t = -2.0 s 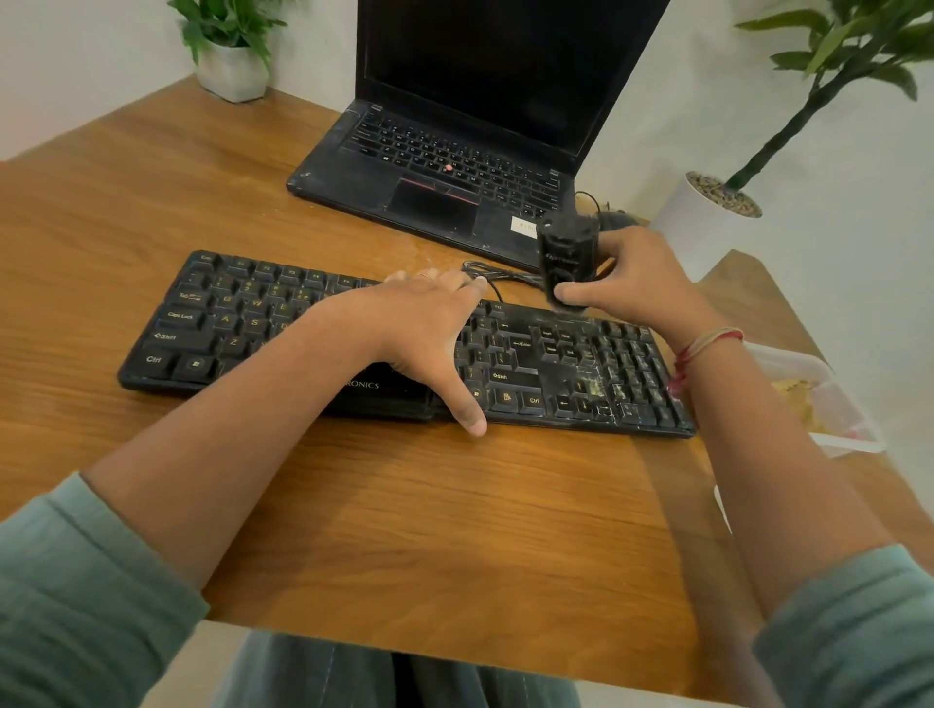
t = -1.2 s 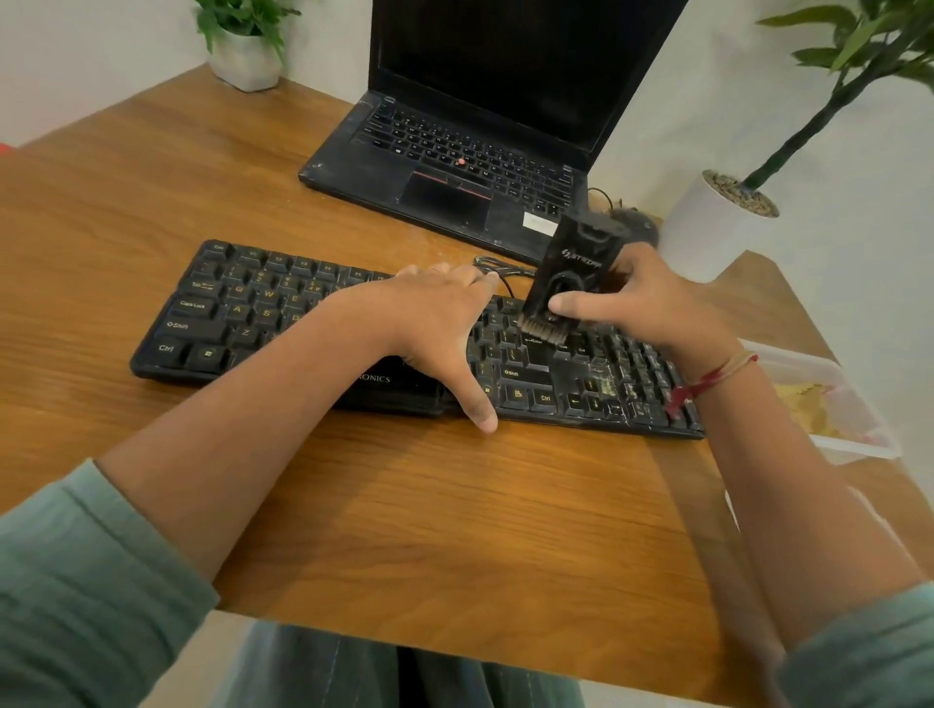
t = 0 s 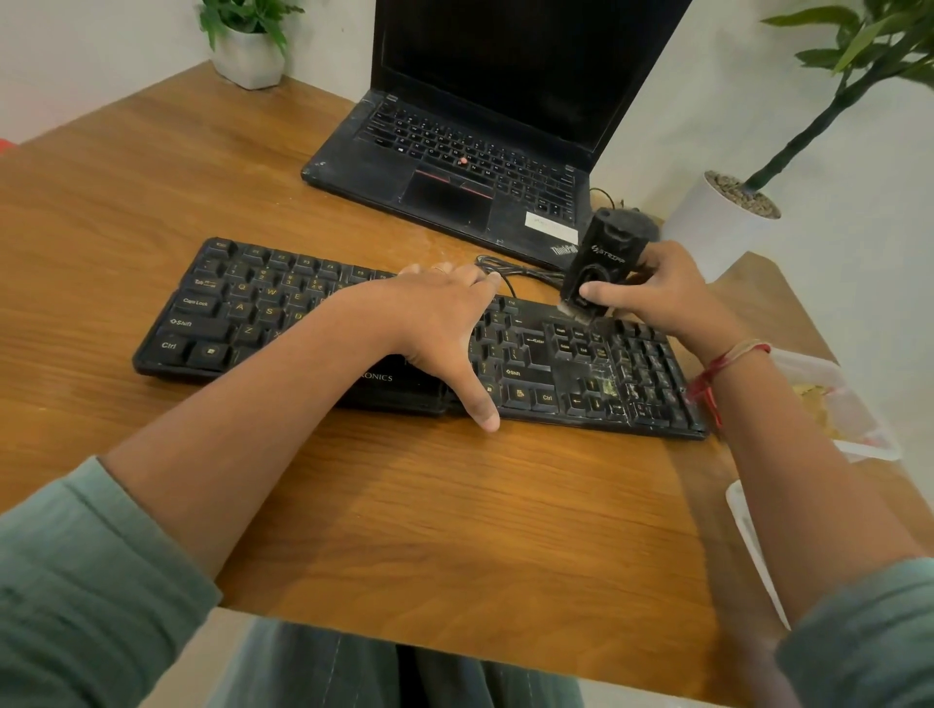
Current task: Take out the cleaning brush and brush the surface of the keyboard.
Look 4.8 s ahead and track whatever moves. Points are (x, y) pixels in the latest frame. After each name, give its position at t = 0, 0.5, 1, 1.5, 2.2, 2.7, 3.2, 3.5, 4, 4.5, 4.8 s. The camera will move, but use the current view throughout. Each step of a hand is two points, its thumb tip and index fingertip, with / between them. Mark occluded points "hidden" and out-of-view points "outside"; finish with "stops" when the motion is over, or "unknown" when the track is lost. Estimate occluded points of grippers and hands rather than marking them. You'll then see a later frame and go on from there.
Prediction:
black cleaning brush: (603, 264) (605, 267) (634, 267) (622, 276) (606, 269) (623, 270) (631, 307) (625, 329) (659, 312) (646, 340) (654, 328)
right hand: (578, 286)/(589, 269) (581, 291)/(583, 275) (609, 285)/(621, 268) (591, 304)/(603, 288) (577, 294)/(588, 280) (592, 299)/(604, 283) (598, 337)/(606, 311) (595, 362)/(601, 340) (628, 335)/(642, 323) (607, 375)/(623, 354) (615, 357)/(630, 344)

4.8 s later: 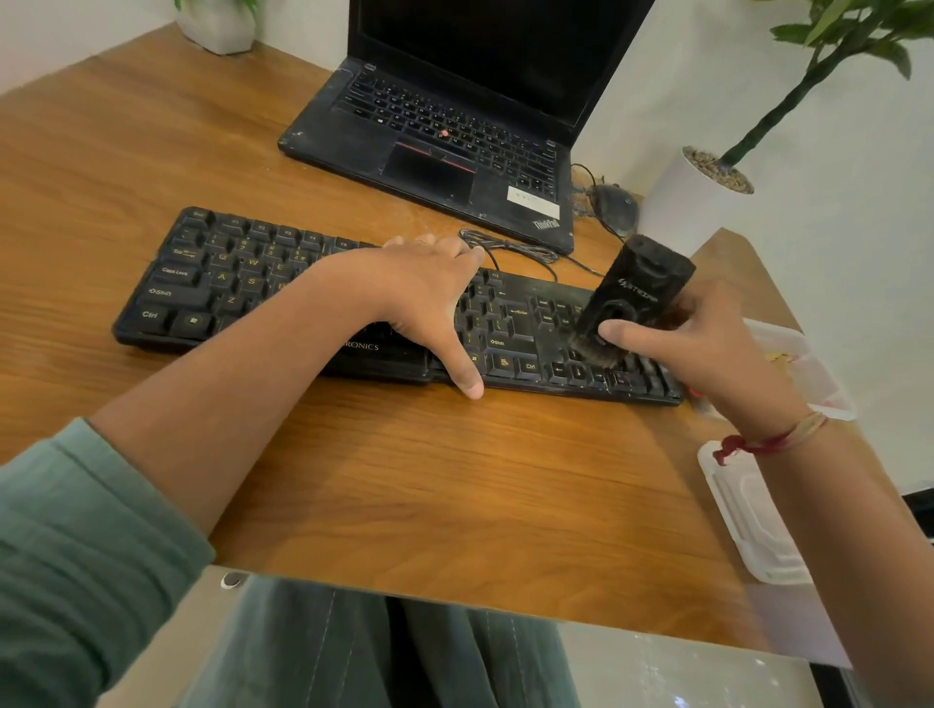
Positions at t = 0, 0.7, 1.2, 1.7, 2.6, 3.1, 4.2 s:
black cleaning brush: (632, 296) (646, 314) (626, 345) (665, 357) (653, 325) (646, 277) (631, 273)
right hand: (595, 325)/(609, 313) (605, 341)/(619, 330) (591, 365)/(609, 369) (621, 380)/(644, 378) (612, 348)/(631, 320) (618, 308)/(653, 294) (605, 299)/(633, 285)

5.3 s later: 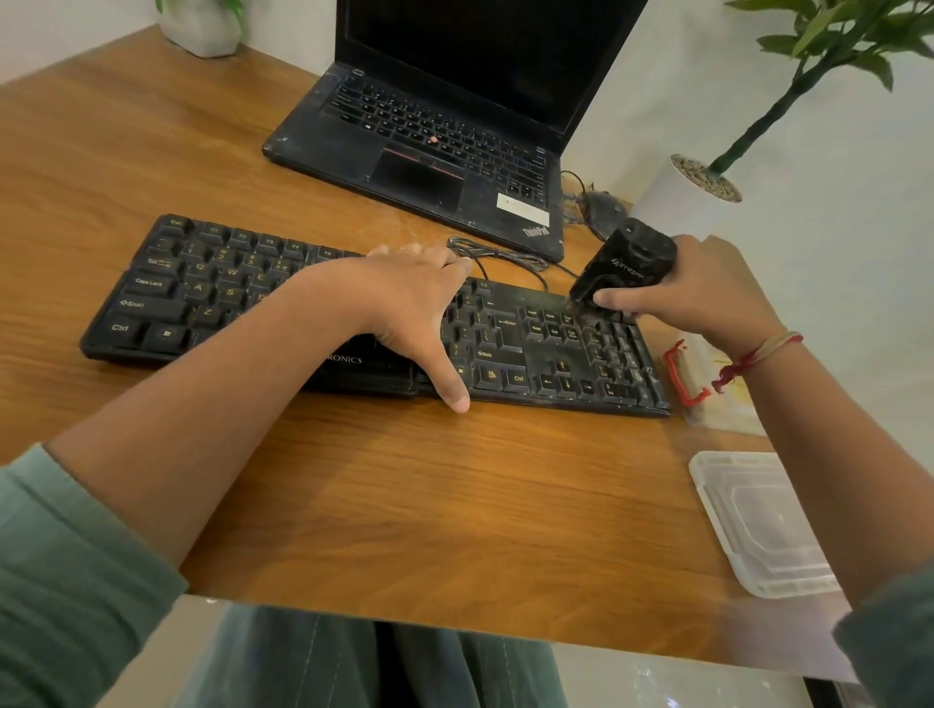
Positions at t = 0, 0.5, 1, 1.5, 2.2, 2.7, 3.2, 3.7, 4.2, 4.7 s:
black cleaning brush: (622, 267) (609, 283) (607, 264) (609, 267) (582, 257) (590, 272) (618, 264) (635, 264) (690, 262) (645, 260)
black wired keyboard: (384, 321) (384, 321) (384, 321) (384, 321) (384, 321) (384, 321) (384, 321) (384, 321) (373, 294) (352, 296)
left hand: (461, 407)/(473, 261) (463, 408)/(474, 265) (456, 407)/(472, 259) (455, 408)/(471, 262) (456, 408)/(472, 259) (457, 407)/(472, 263) (456, 406)/(473, 262) (434, 397)/(454, 249) (552, 412)/(548, 263) (522, 415)/(533, 258)
right hand: (594, 290)/(606, 274) (590, 301)/(599, 274) (576, 284)/(593, 262) (586, 288)/(605, 275) (552, 282)/(566, 256) (559, 289)/(577, 266) (579, 280)/(607, 275) (598, 276)/(618, 276) (657, 256)/(674, 267) (605, 262)/(629, 258)

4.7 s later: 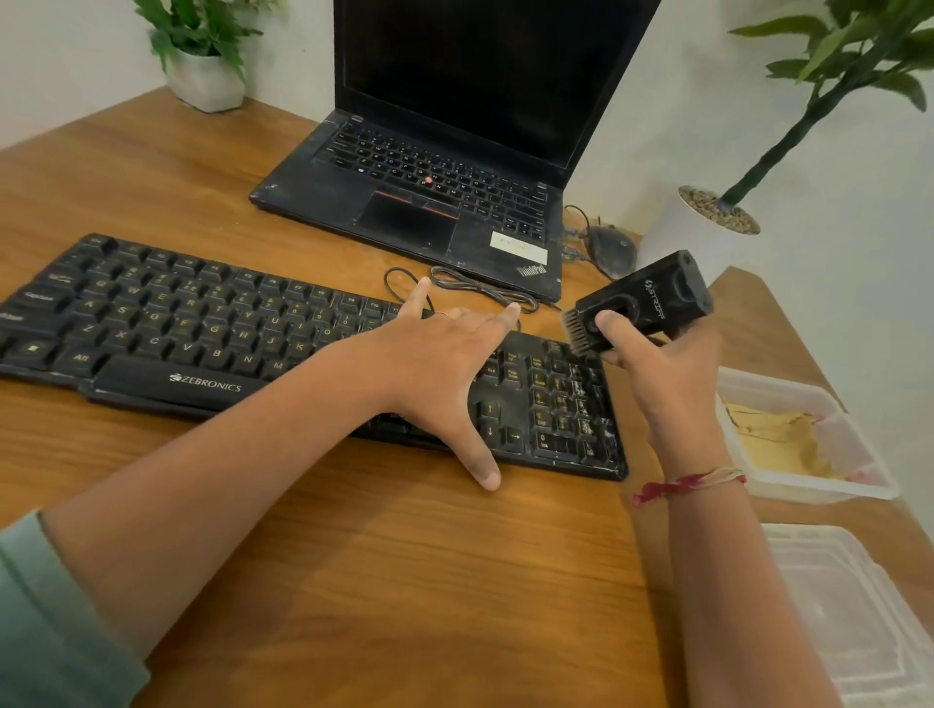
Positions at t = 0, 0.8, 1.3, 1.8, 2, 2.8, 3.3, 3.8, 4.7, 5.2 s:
black cleaning brush: (639, 304) (575, 308) (608, 303) (605, 295) (587, 315) (583, 324) (589, 320) (593, 310) (591, 300) (616, 305)
left hand: (500, 478)/(520, 301) (501, 473)/(499, 313) stops
right hand: (595, 306)/(621, 301) (539, 334)/(557, 310) (570, 317)/(592, 310) (574, 318)/(589, 301) (549, 337)/(574, 313) (547, 346)/(567, 322) (556, 350)/(573, 326) (559, 336)/(579, 318) (556, 313)/(575, 298) (583, 319)/(599, 303)

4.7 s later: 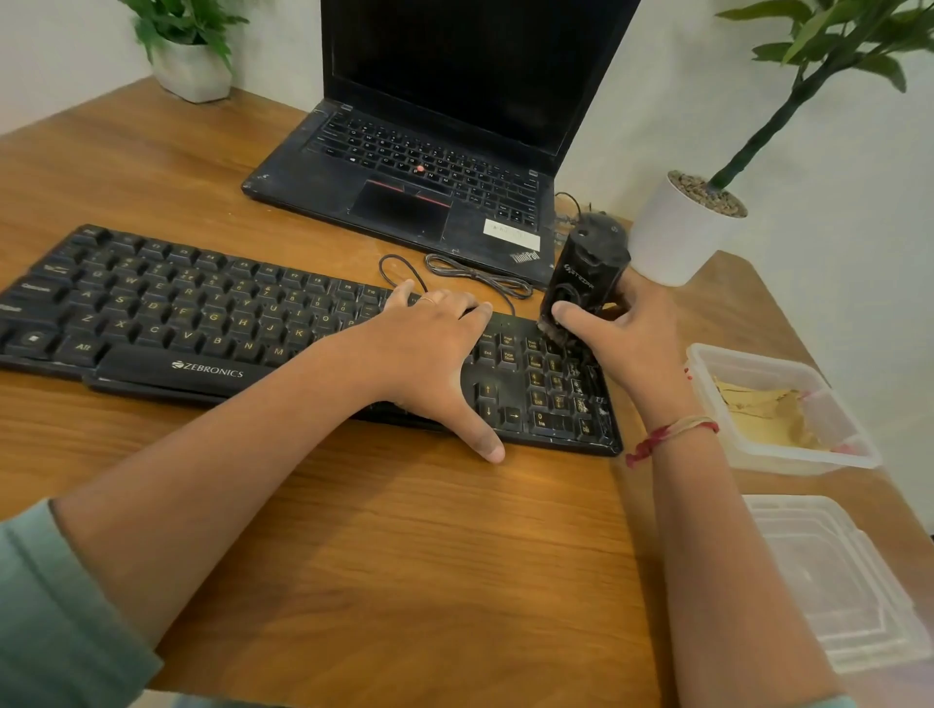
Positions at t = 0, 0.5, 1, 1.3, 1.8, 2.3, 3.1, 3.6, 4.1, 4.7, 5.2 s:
black cleaning brush: (584, 282) (609, 287) (665, 263) (607, 393) (645, 387) (617, 402) (686, 397) (644, 379) (627, 376) (630, 338) (629, 347)
left hand: (500, 453)/(493, 301) (497, 451)/(493, 300) (498, 451)/(491, 302) (496, 452)/(492, 301) (493, 451)/(491, 301) (485, 456)/(492, 300) stops
right hand: (550, 296)/(569, 280) (576, 301)/(592, 285) (628, 274)/(653, 257) (557, 418)/(584, 383) (594, 394)/(617, 390) (563, 404)/(594, 396) (634, 401)/(659, 405) (595, 398)/(617, 385) (590, 400)/(609, 361) (591, 367)/(607, 331) (587, 377)/(610, 342)

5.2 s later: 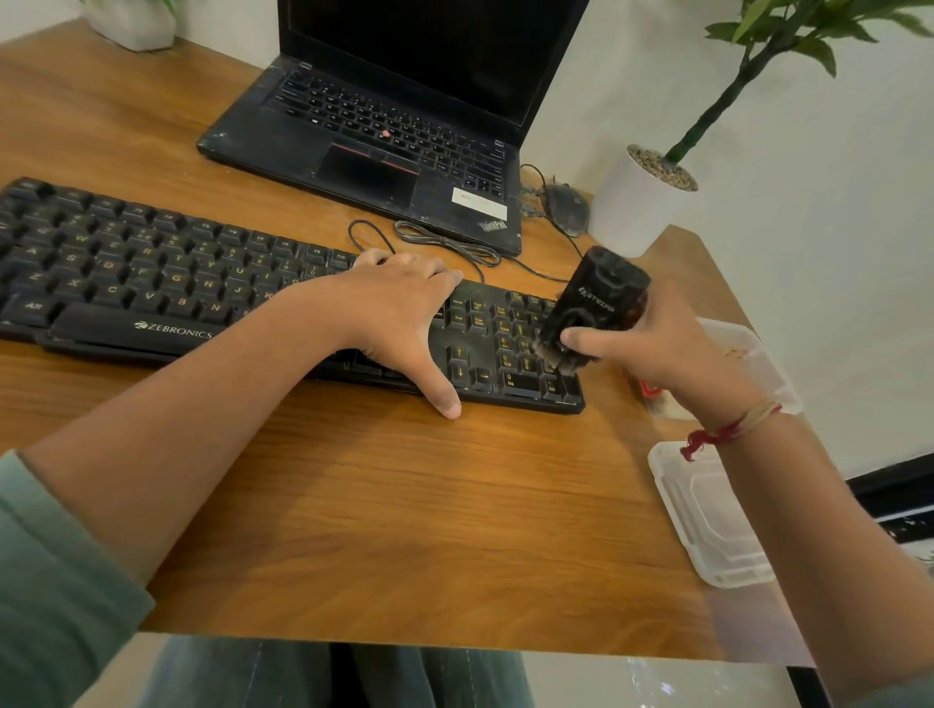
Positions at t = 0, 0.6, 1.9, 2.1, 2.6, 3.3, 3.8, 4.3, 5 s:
black cleaning brush: (593, 308) (589, 308) (593, 285) (554, 313) (559, 273) (564, 271) (571, 288) (607, 282) (597, 267)
right hand: (555, 337)/(575, 304) (552, 341)/(554, 298) (556, 305)/(575, 267) (524, 338)/(527, 302) (528, 302)/(542, 274) (533, 291)/(552, 268) (539, 313)/(554, 277) (576, 307)/(606, 290) (567, 283)/(590, 266)

